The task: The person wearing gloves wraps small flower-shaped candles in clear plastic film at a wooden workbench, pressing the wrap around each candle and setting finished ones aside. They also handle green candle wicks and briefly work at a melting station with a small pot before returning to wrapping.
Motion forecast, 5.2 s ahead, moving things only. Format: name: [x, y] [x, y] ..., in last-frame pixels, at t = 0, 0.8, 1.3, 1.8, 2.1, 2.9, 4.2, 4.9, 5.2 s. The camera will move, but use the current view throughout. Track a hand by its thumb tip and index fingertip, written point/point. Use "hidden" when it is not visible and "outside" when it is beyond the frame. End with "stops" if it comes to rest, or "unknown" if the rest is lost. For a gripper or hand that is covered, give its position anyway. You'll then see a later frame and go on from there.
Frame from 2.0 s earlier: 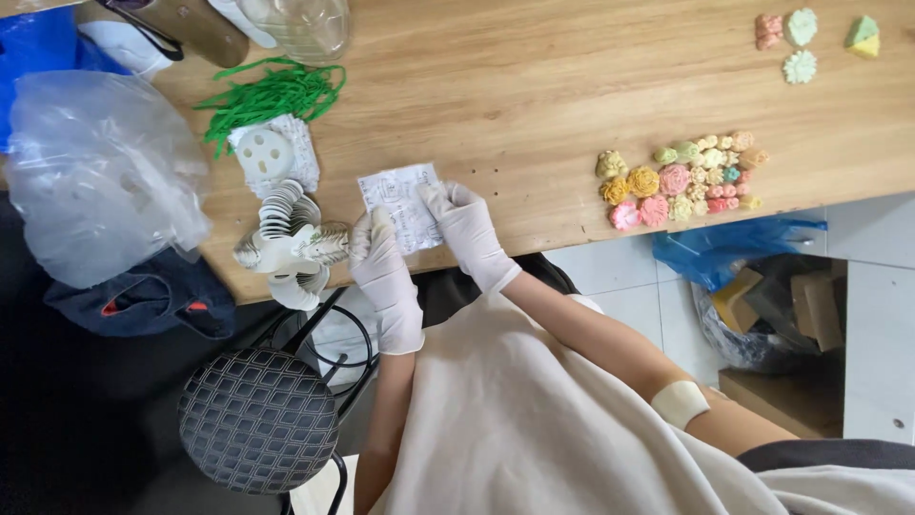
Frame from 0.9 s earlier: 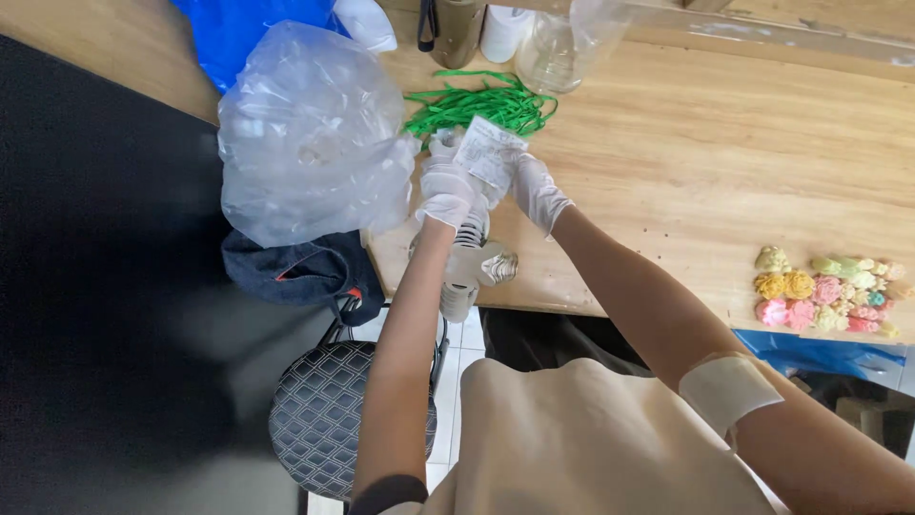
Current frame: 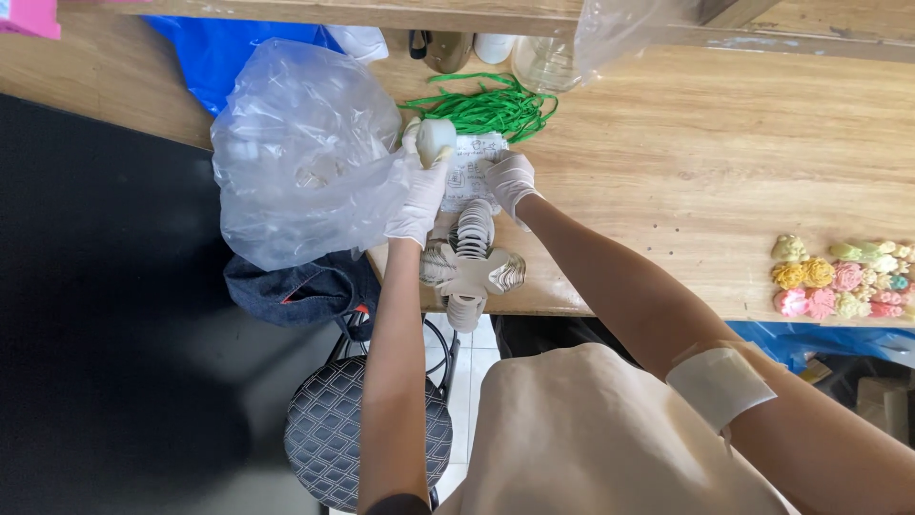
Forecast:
round white silicone mold: [435, 139] [461, 155] stops
stack of flat paper box blanks: [470, 267] [470, 267] [472, 268] [473, 268] [459, 272] [596, 326] [810, 325] stops
left hand: [448, 152]/[416, 121] [485, 191]/[442, 129] [434, 266]/[417, 243] [432, 267]/[393, 248] [464, 299]/[405, 298] [646, 342]/[630, 333] [847, 267]/[840, 246] [809, 252]/[814, 236] [813, 269]/[788, 255]
right hand: [479, 162]/[485, 162] [510, 172]/[526, 165] [511, 267]/[515, 253] [508, 266]/[519, 240] [463, 245]/[454, 226] [739, 280]/[741, 255] outside outside outside

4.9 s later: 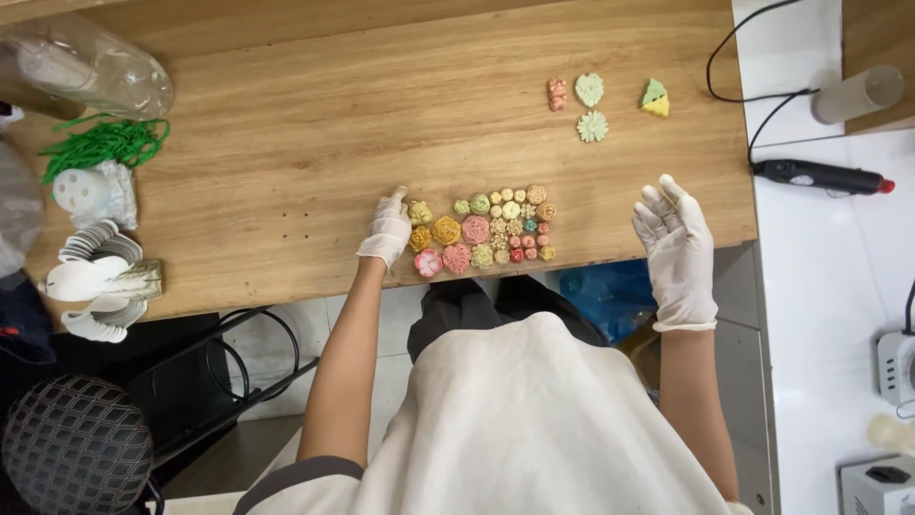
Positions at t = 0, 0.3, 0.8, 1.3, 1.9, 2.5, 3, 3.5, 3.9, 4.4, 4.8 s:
left hand: [402, 205]/[405, 190] [408, 221]/[391, 213] [443, 265]/[416, 241] [436, 251]/[413, 236] [435, 232]/[419, 235] [438, 200]/[431, 185] [432, 207]/[436, 198] [406, 208]/[411, 199] [395, 190]/[381, 171] outside outside
right hand: [688, 196]/[664, 179] [675, 176]/[650, 165] [640, 181]/[619, 174] [638, 184]/[620, 177] [625, 193]/[608, 186] [620, 197]/[602, 190] [628, 201]/[609, 196] [621, 198]/[603, 192] [624, 167]/[599, 158] [661, 124]/[622, 111] [687, 152]/[650, 137]

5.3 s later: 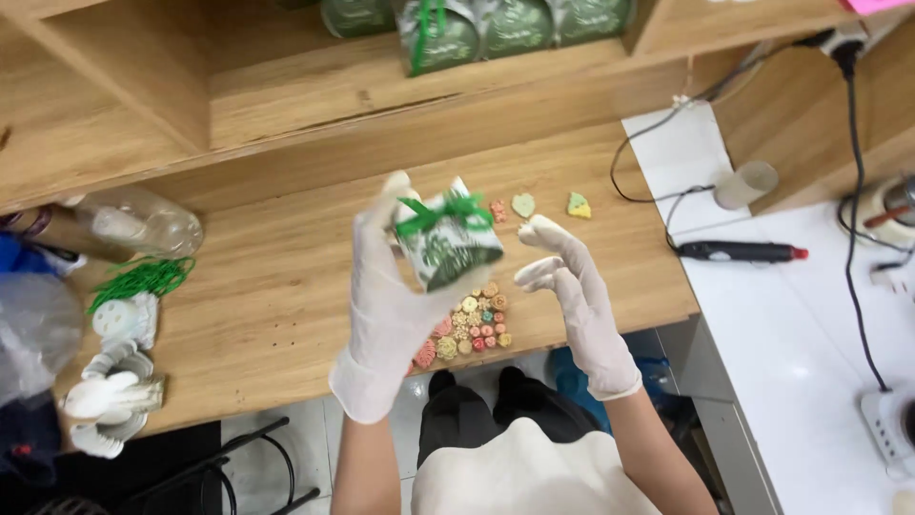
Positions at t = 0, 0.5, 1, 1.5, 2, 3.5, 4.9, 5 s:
green leaf-print paper gift box: [449, 243] [639, 369] [766, 451] [870, 470] [857, 453] [853, 433] [844, 423] [843, 418]
green ribbon: [445, 213] [719, 341] outside outside outside outside outside outside
left hand: [486, 265]/[397, 178] [706, 398]/[710, 333] [883, 489]/[887, 441] outside outside outside outside outside
right hand: [553, 273]/[537, 233] [739, 384]/[732, 386] outside outside outside outside outside outside

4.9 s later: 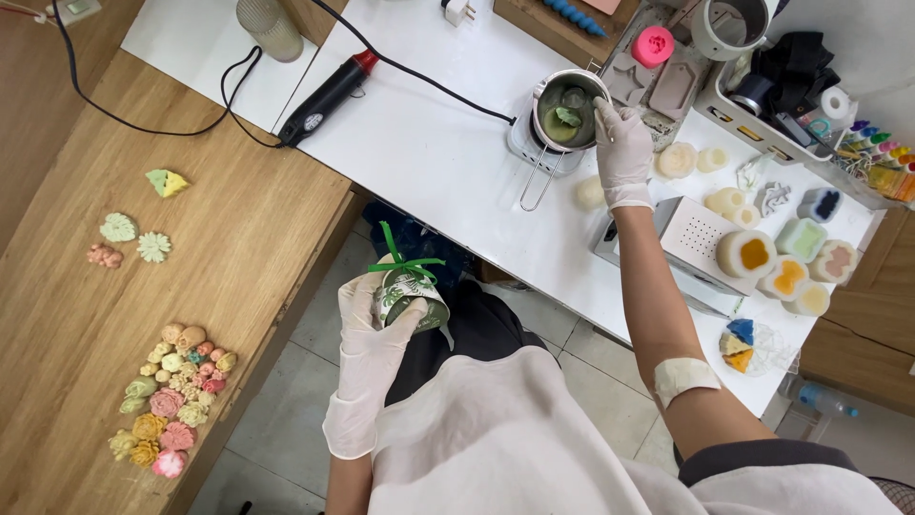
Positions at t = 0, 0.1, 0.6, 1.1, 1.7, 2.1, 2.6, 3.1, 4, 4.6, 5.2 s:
green leaf-print paper gift box: [409, 299] [403, 299] [349, 362] outside outside outside outside outside outside outside outside
green ribbon: [402, 263] [392, 263] [330, 332] outside outside outside outside outside outside hidden hidden
metal spoon: [580, 103] [575, 98] [554, 105] [554, 105] hidden hidden hidden hidden hidden hidden hidden
left hand: [423, 306]/[397, 268] [418, 305]/[385, 267] [370, 368]/[314, 333] outside outside outside outside outside outside outside outside
right hand: [599, 114]/[600, 99] [598, 112]/[600, 99] [614, 139]/[621, 129] outside outside outside outside outside outside outside outside

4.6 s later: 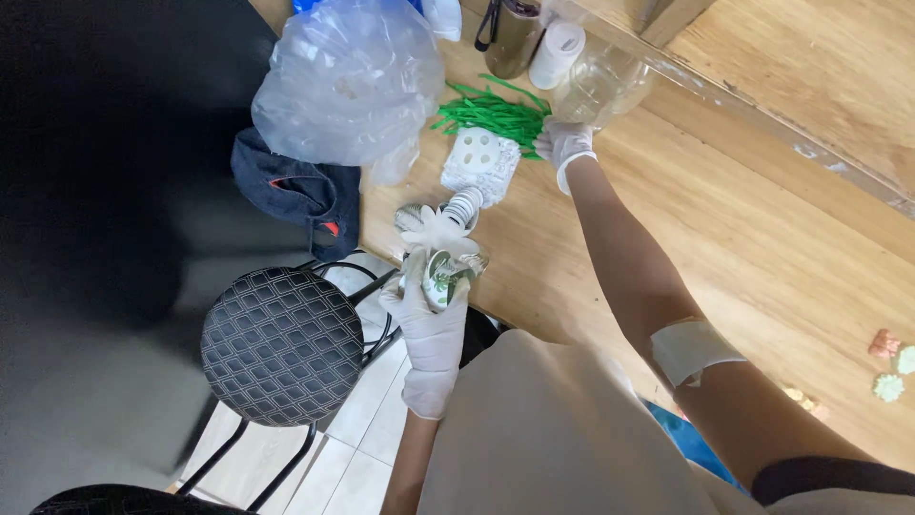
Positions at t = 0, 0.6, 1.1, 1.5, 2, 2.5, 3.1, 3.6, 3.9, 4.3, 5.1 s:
green leaf-print paper gift box: [448, 278] [627, 263] [674, 333] [678, 326] [662, 326] [670, 333] [676, 329] [659, 314] stops
left hand: [465, 286]/[421, 251] [625, 282]/[603, 213] [656, 281]/[659, 290] [663, 330]/[645, 297] [637, 335]/[641, 310] [648, 333]/[650, 319] [644, 375]/[632, 362] [644, 321]/[637, 294] [639, 316]/[642, 306] [625, 298]/[636, 284] [655, 321]/[671, 295]
right hand: [545, 119]/[542, 126] [649, 269]/[648, 233] [738, 349]/[739, 329] [681, 332]/[687, 328] [661, 331]/[680, 329] [667, 334]/[675, 325] [673, 333]/[667, 326] [672, 332]/[682, 328] [674, 325]/[680, 328] [662, 329]/[686, 325] [668, 355]/[681, 318]

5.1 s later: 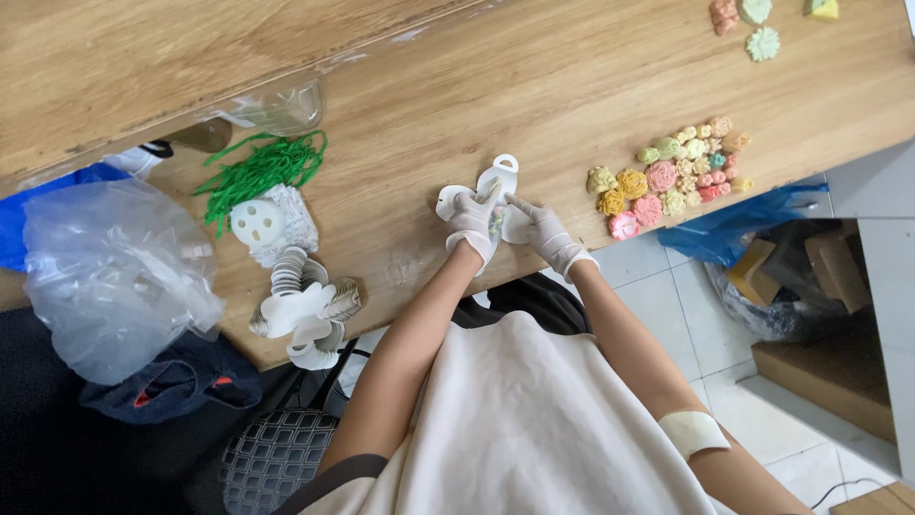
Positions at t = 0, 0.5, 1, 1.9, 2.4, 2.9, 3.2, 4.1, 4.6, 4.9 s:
green leaf-print paper gift box: [490, 205] [433, 249] [279, 327] [286, 311] [298, 325] stops
clear packet with colorful wax piece: [496, 222] [437, 260] [263, 339] [244, 328] [174, 346] [295, 294] [461, 253] [732, 242] [730, 230] [786, 237]
left hand: [499, 212]/[493, 181] [425, 268]/[424, 228] [271, 353]/[247, 314] [247, 348]/[235, 303] [139, 364]/[170, 302] [296, 321]/[278, 237] [455, 262]/[459, 221] [716, 249]/[720, 213] [693, 229]/[697, 201] [736, 199]/[781, 221]
right hand: [524, 232]/[507, 195] [480, 248]/[460, 224] [290, 355]/[272, 321] [292, 325]/[281, 292] [281, 318]/[267, 277] [324, 299]/[323, 256] [498, 252]/[507, 235] [799, 244]/[808, 236] [803, 251]/[817, 233] [809, 286]/[824, 259]

